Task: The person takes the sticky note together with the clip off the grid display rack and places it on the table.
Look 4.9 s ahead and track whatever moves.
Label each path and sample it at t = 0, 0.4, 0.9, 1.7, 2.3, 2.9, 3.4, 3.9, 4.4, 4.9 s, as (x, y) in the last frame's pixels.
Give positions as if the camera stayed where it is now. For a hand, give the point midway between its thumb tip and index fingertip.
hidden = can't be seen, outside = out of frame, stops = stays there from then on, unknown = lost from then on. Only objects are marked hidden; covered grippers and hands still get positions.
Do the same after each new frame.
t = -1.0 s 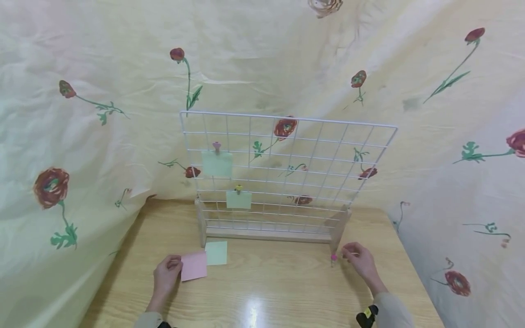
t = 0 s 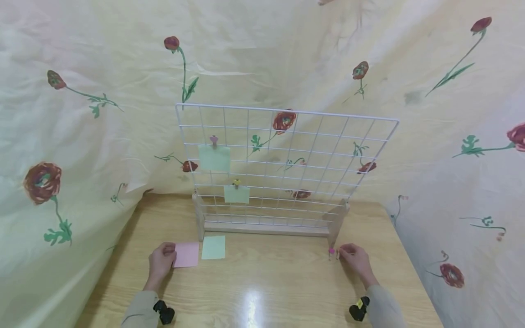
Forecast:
left hand: (182, 250) (182, 249) (181, 250) (188, 244) (194, 240) (199, 240) (206, 240) (215, 234) (220, 226) (223, 214)
right hand: (350, 250) (349, 251) (352, 248) (343, 234) (330, 229) (316, 221) (302, 216) (297, 210) (293, 204) (286, 201)

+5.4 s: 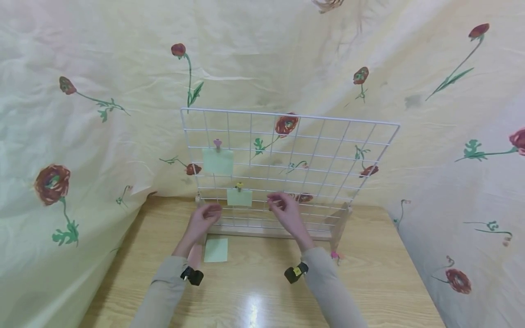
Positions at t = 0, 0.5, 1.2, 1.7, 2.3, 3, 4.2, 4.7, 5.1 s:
left hand: (229, 210) (232, 204) (234, 197) (235, 194) (234, 193) (235, 193) (234, 193) (233, 196) (231, 199)
right hand: (277, 201) (266, 197) (255, 189) (250, 188) (248, 184) (244, 187) (246, 188) stops

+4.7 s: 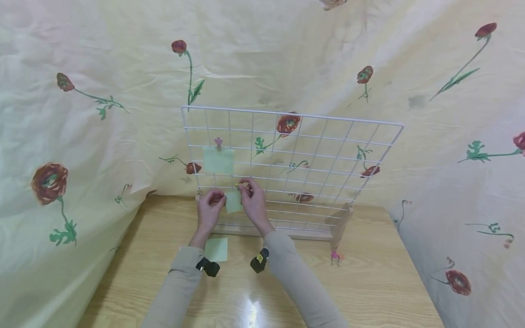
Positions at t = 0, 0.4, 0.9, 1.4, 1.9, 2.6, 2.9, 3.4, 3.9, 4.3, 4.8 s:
light green sticky note: (234, 200) (234, 204) (233, 207) (230, 211) (227, 216) (222, 221) (221, 223) (218, 228) (210, 233) (204, 234) (200, 237)
yellow decorated clip: (239, 186) (239, 186) (244, 189) (249, 193) (252, 200) (271, 213) (281, 217) (292, 222) (305, 225) (311, 228) (321, 232)
left hand: (233, 196) (231, 199) (228, 201) (226, 204) (223, 209) (218, 214) (217, 216) (214, 220) (206, 225) (198, 227) (195, 229)
right hand: (247, 185) (249, 185) (252, 187) (259, 192) (261, 201) (280, 213) (289, 217) (301, 220) (313, 224) (320, 227) (331, 230)

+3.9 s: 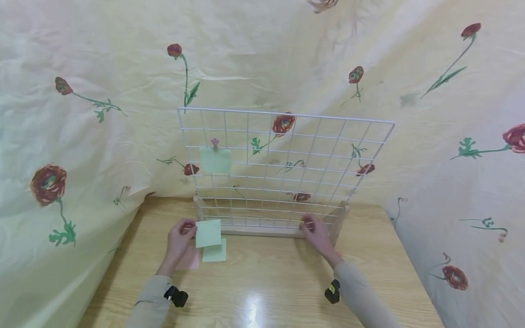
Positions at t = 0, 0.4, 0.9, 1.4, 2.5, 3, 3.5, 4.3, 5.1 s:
light green sticky note: (208, 233) (200, 235) (199, 237) (198, 240) (182, 246) (174, 248) (166, 254) (158, 257) (153, 264)
yellow decorated clip: (302, 224) (308, 226) (318, 230) (334, 237) (345, 251) (344, 254) (343, 255) stops
left hand: (204, 225) (196, 227) (194, 229) (191, 233) (174, 242) (167, 245) (160, 250) (155, 253) (156, 252)
right hand: (310, 223) (317, 225) (327, 229) (341, 234) (356, 250) (358, 255) (358, 256) (360, 254) (348, 244)

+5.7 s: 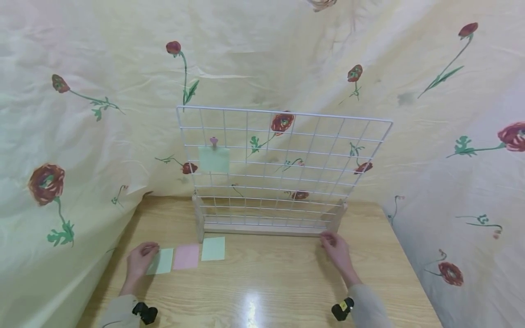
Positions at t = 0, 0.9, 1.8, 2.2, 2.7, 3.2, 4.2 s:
left hand: (165, 246) (186, 235) (213, 208) (216, 200) (211, 182) (207, 170) (209, 161)
right hand: (330, 237) (302, 222) (283, 204) (278, 193) (267, 182) (252, 163) (230, 143)

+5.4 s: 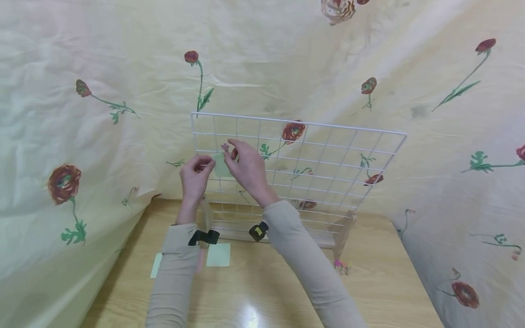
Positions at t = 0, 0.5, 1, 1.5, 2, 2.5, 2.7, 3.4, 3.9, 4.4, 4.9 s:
light green sticky note: (222, 165) (221, 164) (222, 166) (223, 171) (220, 179) (217, 189) (217, 192) (214, 203) (210, 210) (208, 216) (205, 222)
purple decorated clip: (226, 148) (224, 150) (228, 148) (232, 153) (239, 164) (255, 175) (260, 178) (269, 192) (275, 200) (283, 204) (294, 211)
left hand: (221, 160) (219, 159) (219, 162) (220, 166) (213, 173) (211, 184) (211, 187) (209, 199) (206, 206) (203, 211) (200, 217)
right hand: (235, 146) (231, 149) (235, 145) (239, 150) (247, 161) (263, 172) (268, 174) (276, 189) (283, 196) (290, 201) (301, 208)

